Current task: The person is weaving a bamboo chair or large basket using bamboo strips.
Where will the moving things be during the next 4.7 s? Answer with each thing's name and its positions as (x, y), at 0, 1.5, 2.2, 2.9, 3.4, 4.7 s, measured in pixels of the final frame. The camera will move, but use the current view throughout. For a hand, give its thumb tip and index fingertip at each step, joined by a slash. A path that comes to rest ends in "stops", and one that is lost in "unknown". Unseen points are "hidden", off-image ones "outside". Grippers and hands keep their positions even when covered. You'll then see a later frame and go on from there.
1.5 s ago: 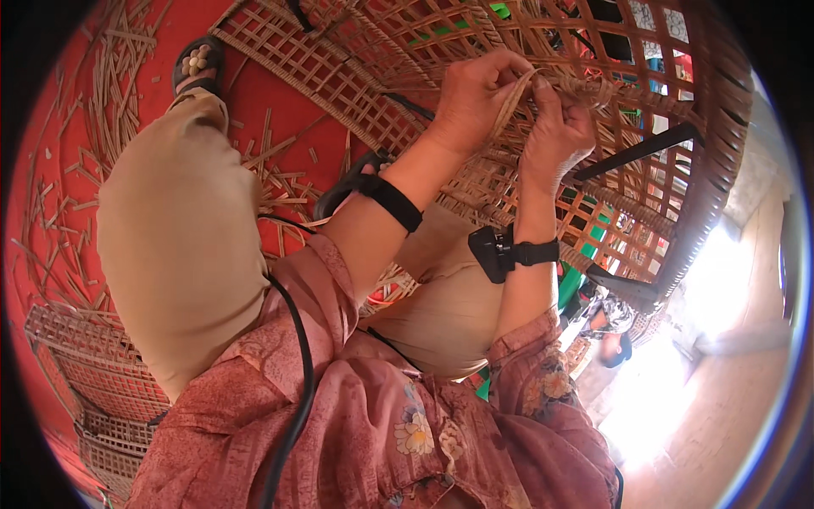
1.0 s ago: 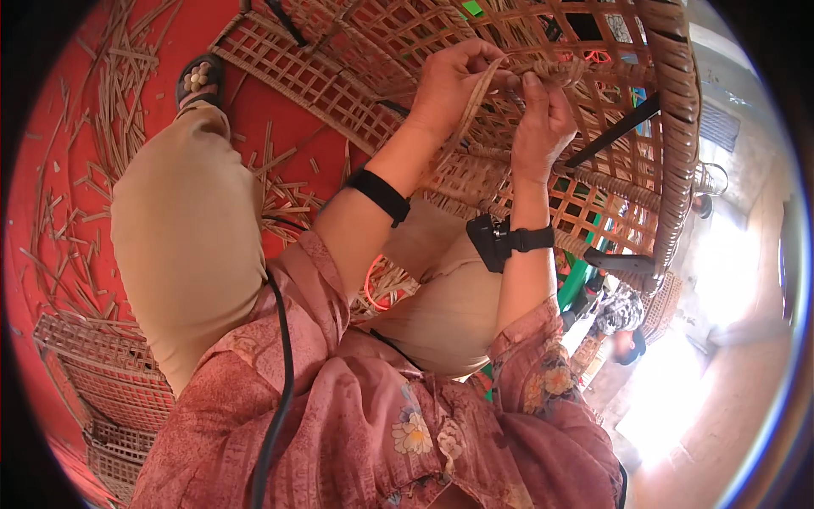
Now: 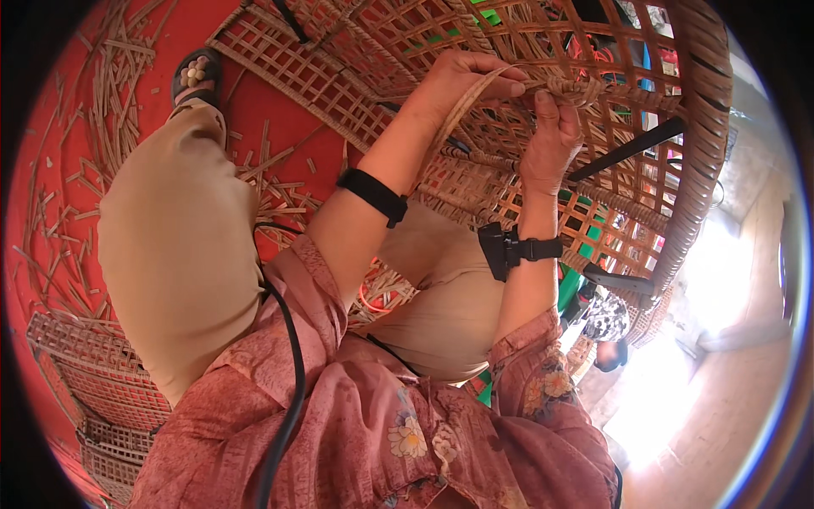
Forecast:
long thin bamboo strip: (468, 98) (494, 111) (502, 122) (492, 114) (511, 118) (466, 138)
left hand: (524, 88)/(523, 77) (513, 88)/(517, 87) (507, 90)/(508, 82) (512, 82)/(520, 72) (523, 88)/(520, 81) (516, 94)/(527, 89)
right hand: (540, 95)/(533, 96) (542, 92)/(532, 93) (541, 84)/(529, 107) (539, 79)/(530, 102) (544, 84)/(539, 102) (431, 145)/(439, 142)

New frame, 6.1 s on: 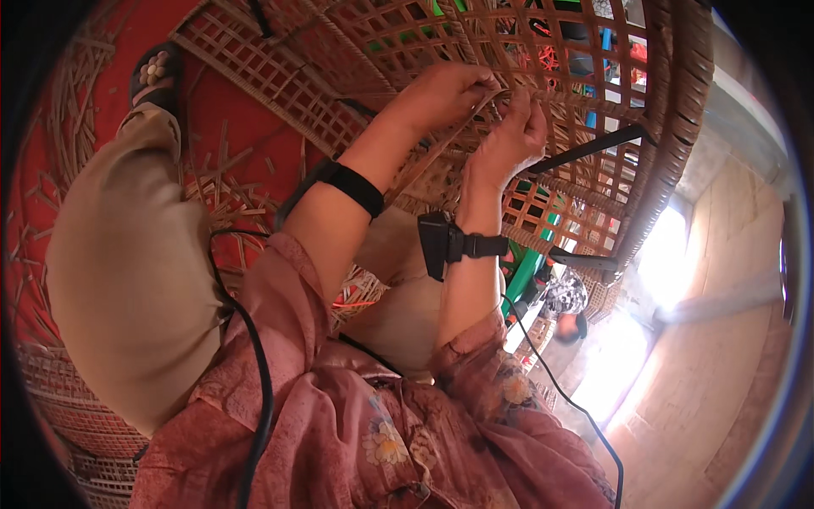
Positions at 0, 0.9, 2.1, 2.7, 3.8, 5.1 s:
long thin bamboo strip: (460, 126) (478, 112) (466, 121) (459, 111) (440, 116) (475, 114)
right hand: (524, 94)/(521, 94) (546, 104)/(533, 102) (510, 111)/(495, 112) (515, 92)/(503, 99) (502, 80)/(521, 82) (459, 123)/(465, 115)

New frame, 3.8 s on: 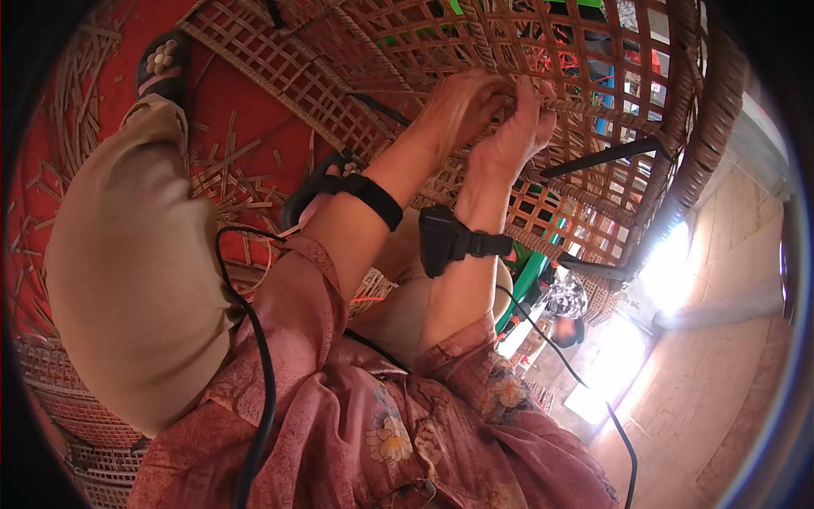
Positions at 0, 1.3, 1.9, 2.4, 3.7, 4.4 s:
long thin bamboo strip: (458, 115) (493, 114) (505, 115) (512, 123) (502, 93) (479, 91)
left hand: (500, 100)/(507, 87) (508, 101)/(513, 94) (502, 104)/(505, 97) (510, 112)/(507, 105) (517, 94)/(482, 105) (492, 69)/(485, 74)
right hand: (523, 83)/(541, 85) (477, 123)/(484, 115) (493, 122)/(483, 120) (524, 122)/(517, 127) (512, 94)/(506, 92) (492, 93)/(491, 96)

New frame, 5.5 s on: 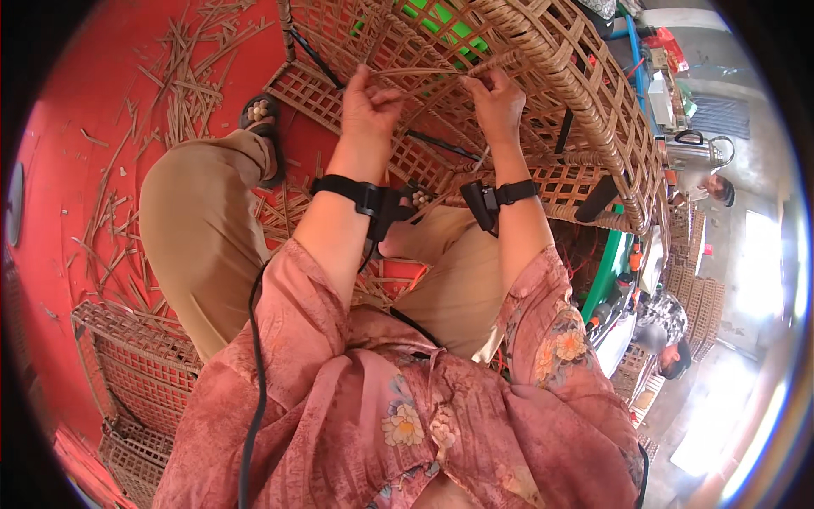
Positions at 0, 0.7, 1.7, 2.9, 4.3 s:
long thin bamboo strip: (413, 73) (233, 109) (337, 137) (352, 137) (335, 119)
left hand: (365, 68)/(364, 84) (49, 214)/(49, 219) (453, 86)/(462, 105) (481, 90)/(474, 90) (452, 105)/(433, 115)
right hand: (467, 78)/(474, 81) (458, 66)/(469, 85) (473, 78)/(476, 88) (499, 88)/(498, 86) (476, 74)/(479, 64)

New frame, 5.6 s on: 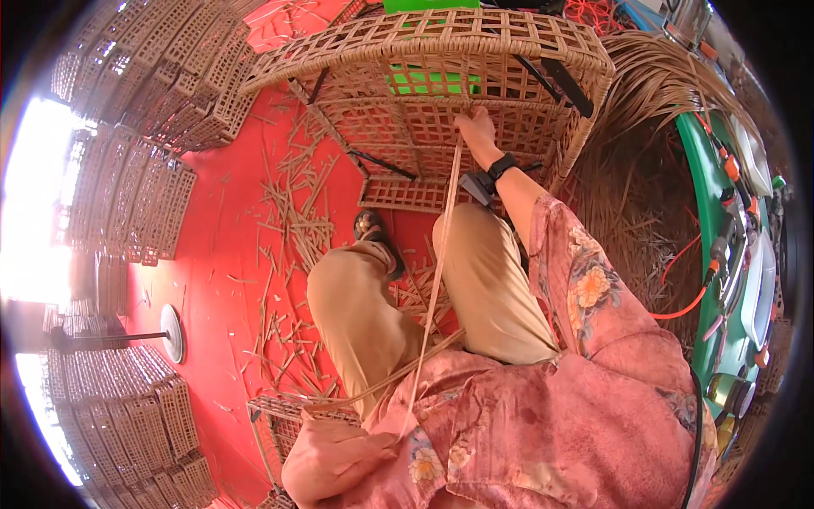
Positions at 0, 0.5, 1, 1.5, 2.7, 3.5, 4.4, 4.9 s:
long thin bamboo strip: (439, 274) (461, 215) (366, 130) (470, 106) (475, 100) (475, 146) (476, 166) (514, 176)
left hand: (387, 455)/(392, 438) (410, 356)/(429, 345) (429, 86)/(422, 93) (459, 105)/(459, 107) (471, 95)/(473, 101) (467, 101)/(467, 99) (483, 139)/(475, 146) (482, 125)/(483, 130)
right hand: (456, 117)/(474, 109) (468, 101)/(473, 92) (482, 102)/(483, 99) (476, 111)/(476, 112) (483, 101)/(486, 102) (476, 104)/(476, 112) (466, 107)/(476, 107) (476, 109)/(474, 110)

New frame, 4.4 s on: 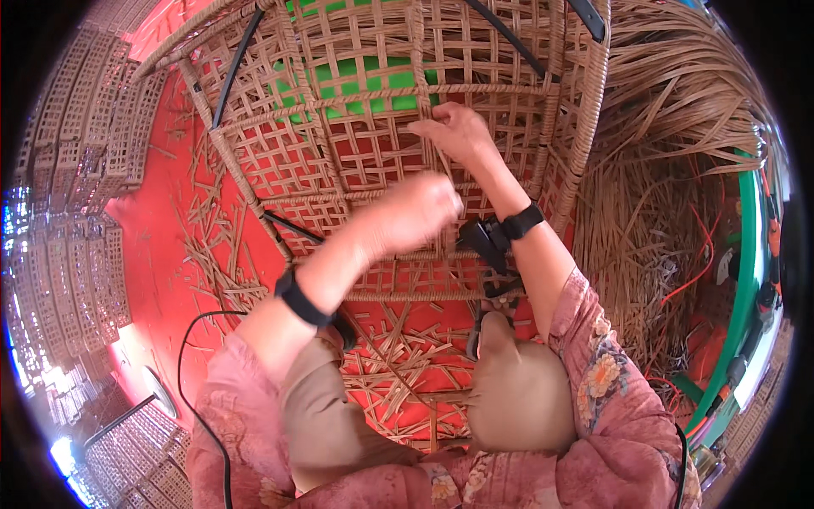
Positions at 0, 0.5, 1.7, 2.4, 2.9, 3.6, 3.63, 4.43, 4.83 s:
long thin bamboo strip: (448, 261) (510, 282) (456, 287) (429, 125) (433, 127) (440, 206) (443, 218) (414, 146) (432, 141)
left hand: (458, 208)/(442, 216) (455, 181)/(455, 181) (426, 119)/(412, 122) (425, 121)/(418, 117) (425, 128)/(426, 116) (439, 178)/(430, 194) (444, 200)/(434, 212) (395, 153)/(395, 146) (429, 138)/(433, 138)
right hand: (422, 123)/(438, 115) (439, 118)/(436, 117) (436, 118)/(442, 129) (444, 122)/(439, 115) (442, 124)/(439, 114) (420, 136)/(422, 122) (420, 137)/(425, 121) (440, 137)/(435, 140) (438, 143)/(435, 151)

